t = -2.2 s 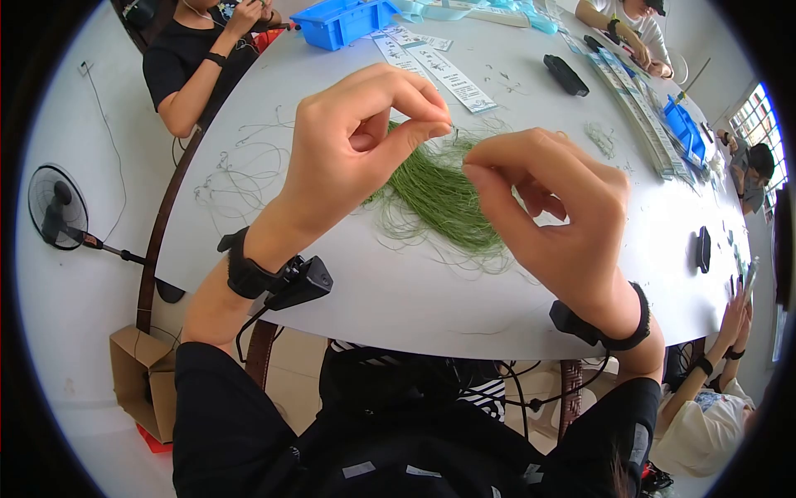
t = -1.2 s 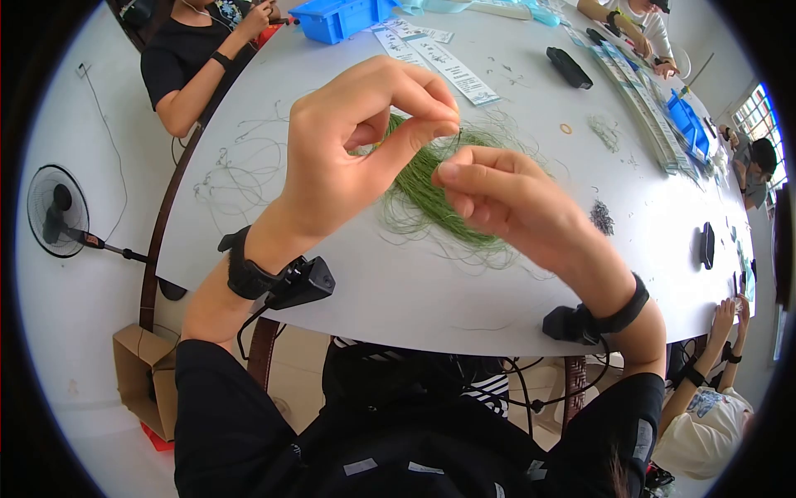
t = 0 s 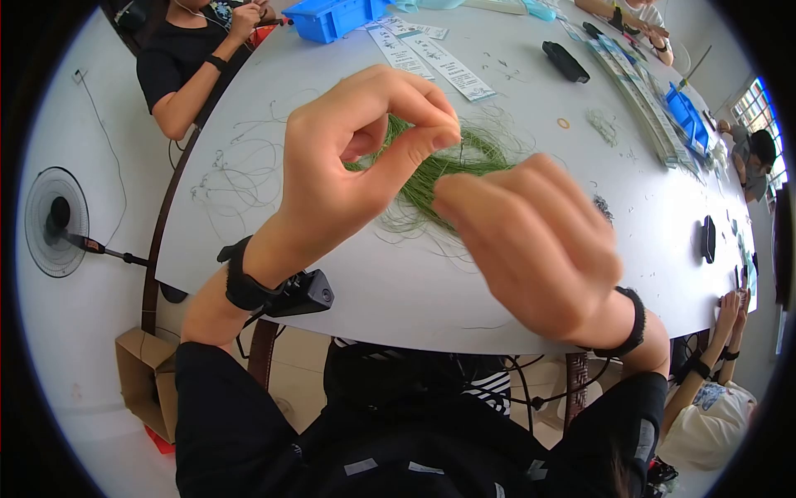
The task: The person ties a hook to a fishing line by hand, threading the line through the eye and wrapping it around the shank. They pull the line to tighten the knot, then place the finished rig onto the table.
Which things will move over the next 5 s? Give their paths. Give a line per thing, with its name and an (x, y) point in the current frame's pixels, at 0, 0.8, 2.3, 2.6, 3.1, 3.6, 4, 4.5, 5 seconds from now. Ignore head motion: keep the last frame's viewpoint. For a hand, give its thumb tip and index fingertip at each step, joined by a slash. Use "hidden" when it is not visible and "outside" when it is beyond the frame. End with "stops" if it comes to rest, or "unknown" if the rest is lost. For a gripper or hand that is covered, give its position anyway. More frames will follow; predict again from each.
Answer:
small metal fishing hook: (461, 148) (473, 169) (475, 184) (475, 186) (474, 188) hidden hidden hidden hidden
thin green fishing line strand: (448, 167) (427, 213) hidden (457, 205) (456, 202) (455, 200) (455, 198) (450, 169) (444, 141)
left hand: (441, 133)/(434, 134) (455, 151)/(443, 140) (455, 165)/(448, 152) (451, 151)/(445, 145) (458, 172)/(451, 165) (463, 178)/(464, 169) (450, 150)/(448, 143) (457, 174)/(458, 171) (446, 125)/(438, 117)
right hand: (472, 195)/(469, 184) (440, 210)/(446, 226) (458, 180)/(455, 200) (470, 227)/(474, 234) (455, 175)/(451, 190) (502, 141)/(504, 147) (460, 225)/(470, 229) (488, 145)/(481, 152) (454, 167)/(439, 180)

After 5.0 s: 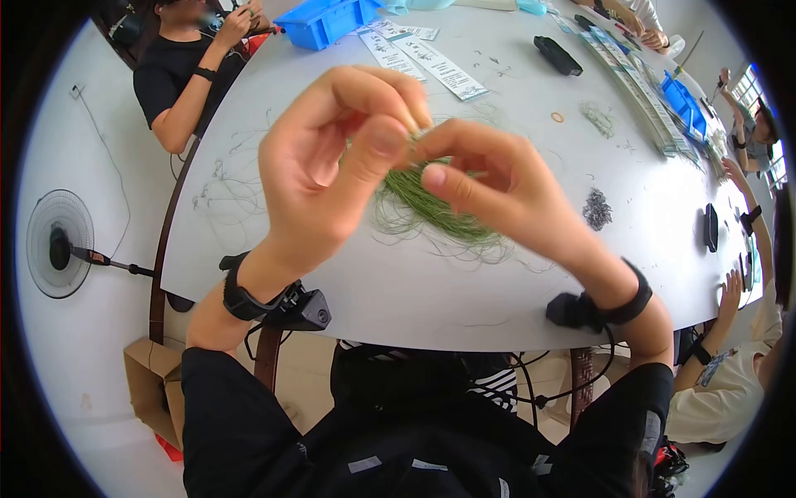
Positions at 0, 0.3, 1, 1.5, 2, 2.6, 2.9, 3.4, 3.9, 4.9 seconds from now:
small metal fishing hook: hidden hidden hidden hidden hidden hidden hidden (422, 151) (426, 152) (418, 131)
thin green fishing line strand: (414, 144) (405, 137) (431, 164) (447, 183) (465, 133) hidden hidden hidden hidden hidden
left hand: (407, 128)/(402, 121) (386, 124)/(392, 119) (455, 238)/(460, 236) (427, 171)/(422, 159) (425, 150)/(421, 141) (464, 264)/(462, 256) (424, 130)/(427, 138) (417, 118)/(420, 122) (414, 130)/(413, 121) (401, 103)/(410, 110)
right hand: (429, 169)/(418, 183) (503, 90)/(490, 128) (538, 134)/(573, 146) (556, 56)/(575, 92) (514, 60)/(523, 97) (481, 99)/(463, 117) (503, 81)/(504, 55) (442, 153)/(401, 168) (434, 168)/(444, 177) (432, 164)/(420, 156)

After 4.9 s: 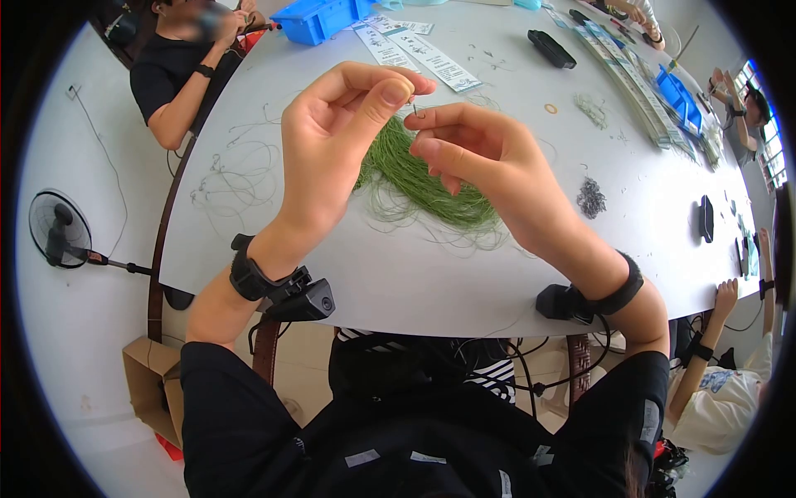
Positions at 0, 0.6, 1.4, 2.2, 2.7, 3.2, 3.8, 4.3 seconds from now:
small metal fishing hook: (415, 111) (432, 119) hidden hidden hidden hidden hidden hidden
left hand: (399, 84)/(407, 92) (417, 112)/(416, 109) (432, 123)/(432, 116) (421, 111)/(427, 108) (375, 66)/(383, 66) (262, 23)/(279, 14) (231, 27)/(241, 21) (217, 39)/(224, 36)
right hand: (429, 144)/(416, 138) (436, 132)/(425, 142) (441, 136)/(435, 143) (446, 143)/(450, 143) (452, 146)/(459, 147) (457, 145)/(467, 145) (458, 143)/(467, 145) (462, 140)/(471, 143)

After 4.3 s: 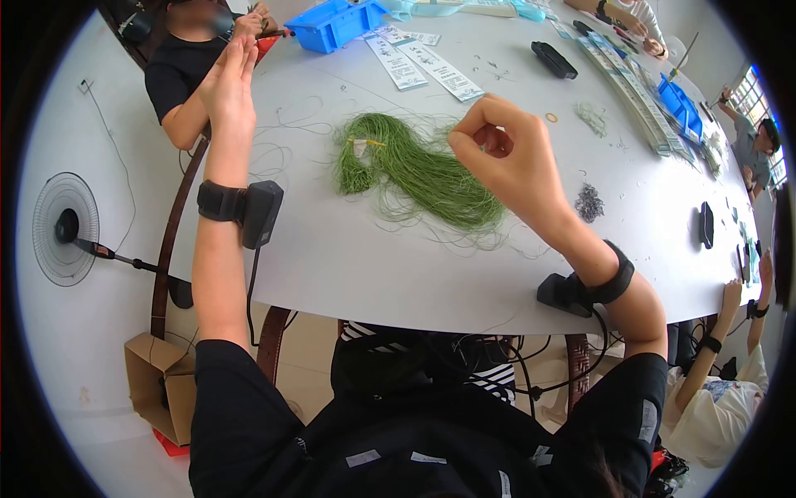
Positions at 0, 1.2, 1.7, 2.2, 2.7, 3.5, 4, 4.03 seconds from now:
small metal fishing hook: hidden hidden hidden (430, 134) (436, 130) (425, 109) (412, 96) (412, 96)
left hand: (236, 42)/(242, 40) (425, 103)/(433, 101) (433, 105)/(444, 99) (416, 139)/(412, 125) (419, 132)/(412, 127) (413, 114)/(409, 108) (403, 98)/(397, 99) (403, 98)/(396, 99)
right hand: (462, 142)/(471, 145) (438, 130)/(438, 137) (442, 133)/(440, 143) (445, 143)/(446, 146) (450, 137)/(451, 138) (459, 136)/(464, 137) (465, 128)/(473, 129) (466, 127)/(473, 128)

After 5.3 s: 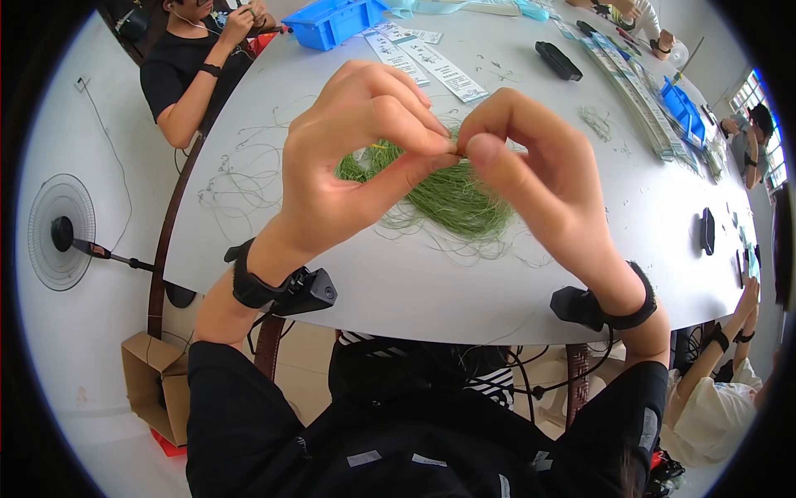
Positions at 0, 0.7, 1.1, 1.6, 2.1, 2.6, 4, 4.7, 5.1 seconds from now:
small metal fishing hook: (456, 152) (443, 139) (455, 146) (463, 162) (464, 164) (466, 159) (454, 153) (451, 145) (457, 161)
left hand: (437, 157)/(432, 150) (437, 145)/(428, 132) (440, 154)/(427, 141) (440, 165)/(435, 163) (443, 169)/(434, 164) (441, 168)/(432, 163) (427, 153)/(423, 145) (431, 151)/(428, 143) (434, 169)/(426, 158)
right hand: (474, 149)/(472, 153) (481, 167)/(483, 166) (483, 162)/(482, 141) (489, 164)/(487, 154) (482, 166)/(484, 151) (490, 172)/(487, 147) (500, 168)/(503, 164) (483, 174)/(485, 136) (469, 180)/(474, 162)

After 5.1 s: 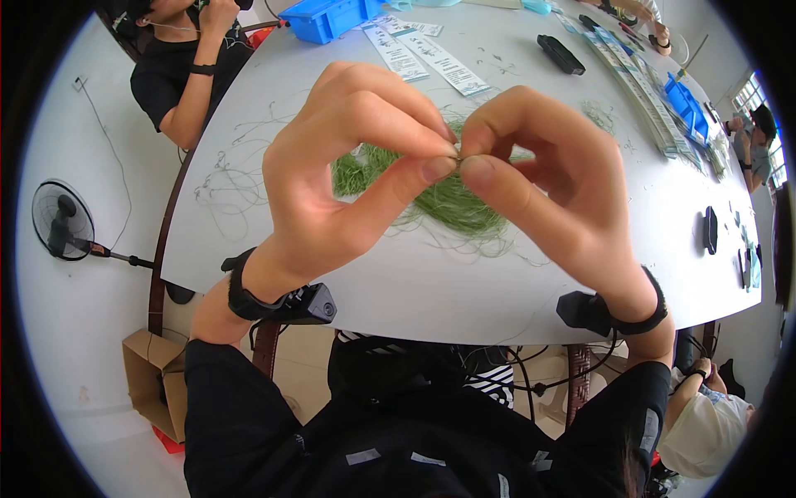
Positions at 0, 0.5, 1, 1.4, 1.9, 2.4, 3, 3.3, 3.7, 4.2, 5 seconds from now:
small metal fishing hook: (458, 158) (456, 154) (462, 168) (459, 166) (454, 168) (455, 184) (435, 161) (342, 47) (318, 37) hidden hidden
thin green fishing line strand: hidden hidden hidden (465, 170) (464, 180) (463, 191) (448, 176) (431, 72) (433, 53) (399, 53) hidden
left hand: (433, 166)/(424, 155) (437, 165)/(427, 144) (436, 170)/(428, 156) (436, 172)/(428, 158) (434, 179)/(418, 156) (440, 189)/(425, 169) (416, 161)/(404, 144) (336, 59)/(326, 49) (310, 46)/(303, 41) (328, 114)/(330, 117) (324, 236)/(322, 246)
right hand: (470, 179)/(476, 159) (461, 196)/(471, 160) (486, 161)/(472, 171) (474, 184)/(481, 160) (465, 193)/(472, 169) (483, 212)/(489, 190) (477, 193)/(485, 172) (541, 117)/(544, 114) (560, 78)/(567, 75) outside outside

